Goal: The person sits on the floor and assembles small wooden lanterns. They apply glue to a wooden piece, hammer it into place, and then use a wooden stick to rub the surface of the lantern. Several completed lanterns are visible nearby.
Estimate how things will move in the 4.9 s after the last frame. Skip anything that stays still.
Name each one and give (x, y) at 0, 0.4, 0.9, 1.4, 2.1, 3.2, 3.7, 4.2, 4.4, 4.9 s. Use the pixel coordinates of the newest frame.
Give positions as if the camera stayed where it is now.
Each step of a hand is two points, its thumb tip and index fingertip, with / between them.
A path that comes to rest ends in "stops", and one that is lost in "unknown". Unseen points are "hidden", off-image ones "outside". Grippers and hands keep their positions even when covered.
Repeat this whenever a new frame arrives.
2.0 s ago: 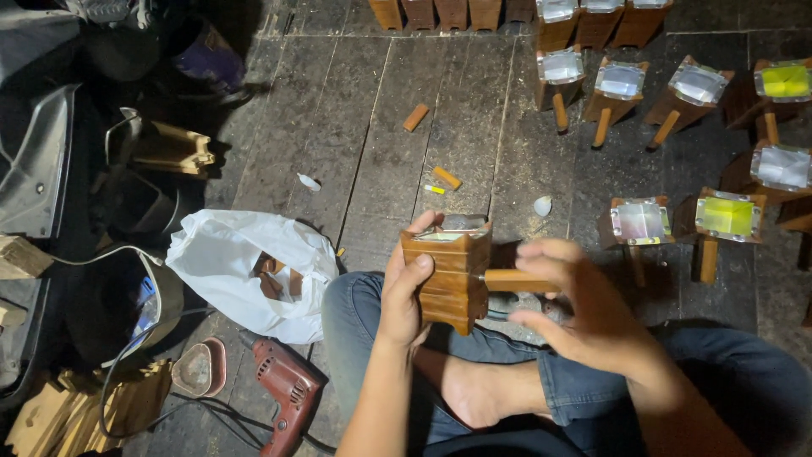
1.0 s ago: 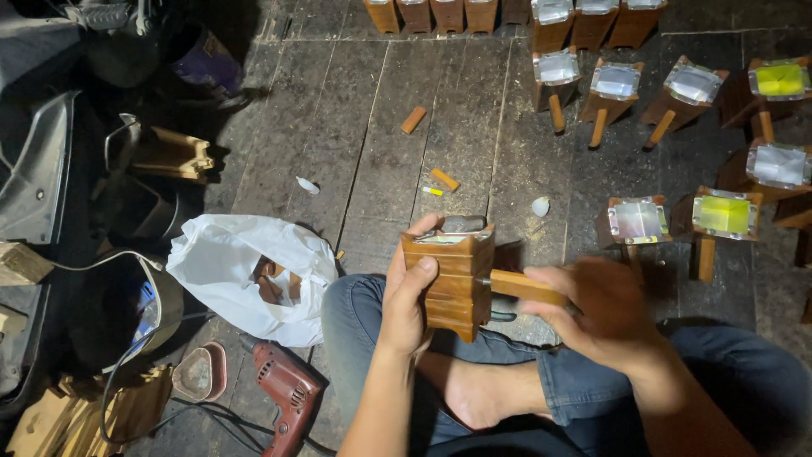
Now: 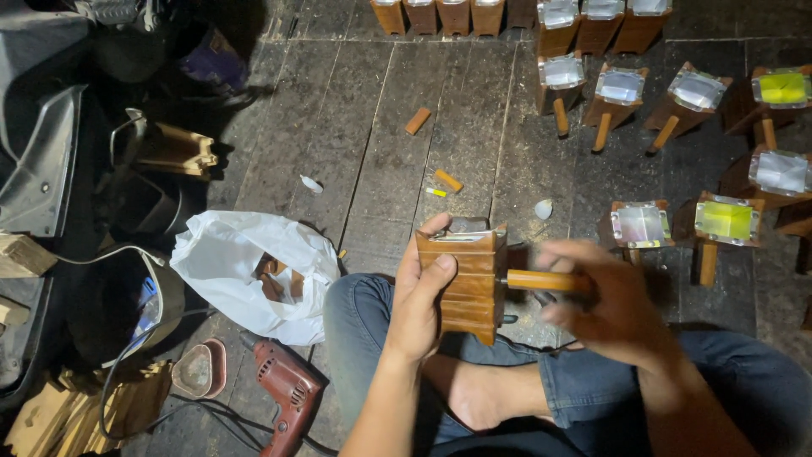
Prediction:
wooden lantern body with metal top: (463, 282) (469, 285) (470, 286) (475, 285) (479, 285) (478, 288) (480, 284) (479, 290) (479, 289) (480, 281)
wooden stick handle: (547, 282) (549, 290) (557, 289) (557, 287) (560, 282) (560, 290) (565, 279) (559, 298) (561, 288) (560, 276)
left hand: (450, 261)/(448, 220) (453, 260)/(451, 222) (454, 262)/(452, 218) (456, 258)/(458, 223) (461, 257)/(460, 221) (463, 256)/(463, 221) (465, 258)/(460, 223) (467, 262)/(464, 226) (465, 263)/(460, 226) (470, 260)/(463, 216)
right hand: (551, 311)/(542, 273) (545, 312)/(550, 280) (547, 308)/(558, 271) (555, 314)/(567, 253) (561, 307)/(571, 273) (571, 307)/(579, 284) (581, 304)/(567, 261) (556, 316)/(570, 293) (556, 315)/(551, 270) (557, 301)/(563, 265)

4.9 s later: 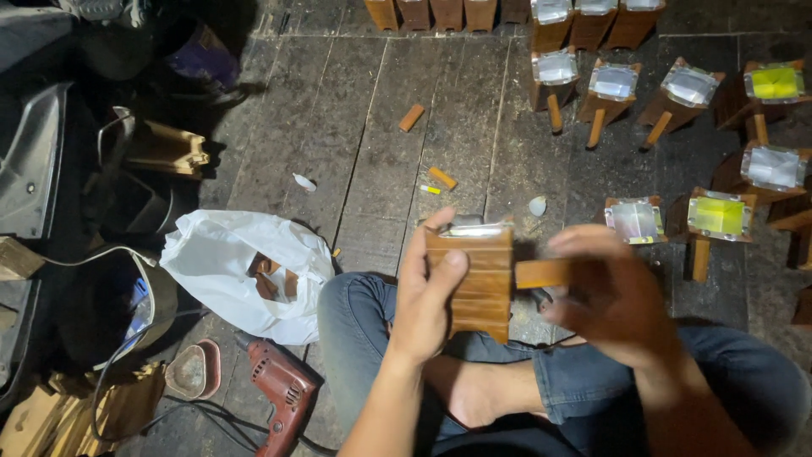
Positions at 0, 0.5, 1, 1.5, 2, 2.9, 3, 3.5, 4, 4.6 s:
wooden lantern body with metal top: (473, 279) (464, 275) (463, 276) (459, 273) (458, 281) (459, 282) (462, 289) (470, 287) (505, 288) (541, 294)
wooden stick handle: (554, 273) (543, 276) (534, 277) (534, 272) (538, 284) (540, 296) (540, 305) (547, 305) (578, 306) (626, 293)
left hand: (463, 258)/(455, 213) (457, 258)/(444, 211) (451, 253)/(444, 212) (446, 248)/(445, 213) (446, 262)/(442, 217) (446, 260)/(451, 222) (448, 265)/(453, 228) (454, 275)/(458, 224) (475, 283)/(482, 244) (561, 340)/(498, 274)
right hand: (551, 298)/(557, 261) (536, 309)/(530, 279) (537, 287)/(541, 267) (533, 309)/(543, 264) (545, 304)/(535, 271) (540, 320)/(550, 282) (542, 326)/(557, 295) (550, 321)/(553, 287) (576, 323)/(582, 306) (638, 304)/(649, 271)

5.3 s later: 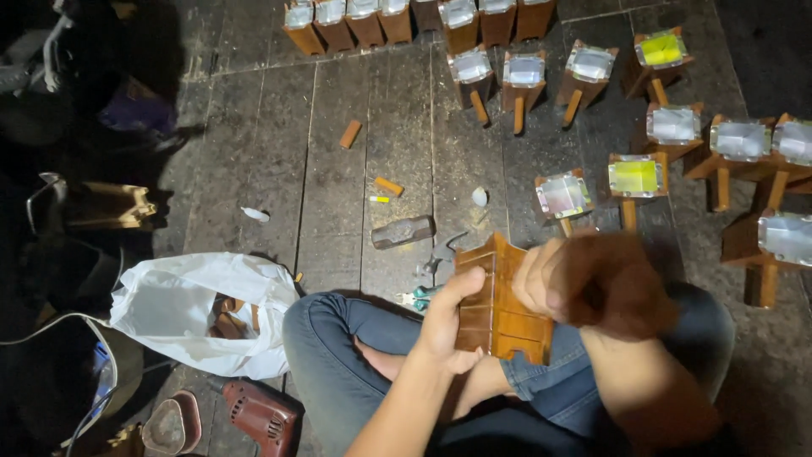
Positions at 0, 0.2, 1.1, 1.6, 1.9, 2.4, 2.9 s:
wooden lantern body with metal top: (499, 300) (496, 299) (480, 307) (493, 330) (496, 330) (455, 356) (467, 362)
wooden stick handle: hidden hidden (539, 297) (558, 315) (560, 312) (543, 301) (532, 339)
left hand: (483, 271)/(512, 262) (486, 289)/(485, 258) (517, 346)/(445, 299) (554, 386)/(460, 343) (565, 374)/(467, 346) (412, 379)/(383, 350) (432, 377)/(425, 362)
right hand: (605, 266)/(566, 306) (655, 222)/(615, 267) (658, 220)/(617, 251) (724, 239)/(643, 271) (723, 232)/(649, 265) (786, 302)/(718, 219) (514, 357)/(494, 327)

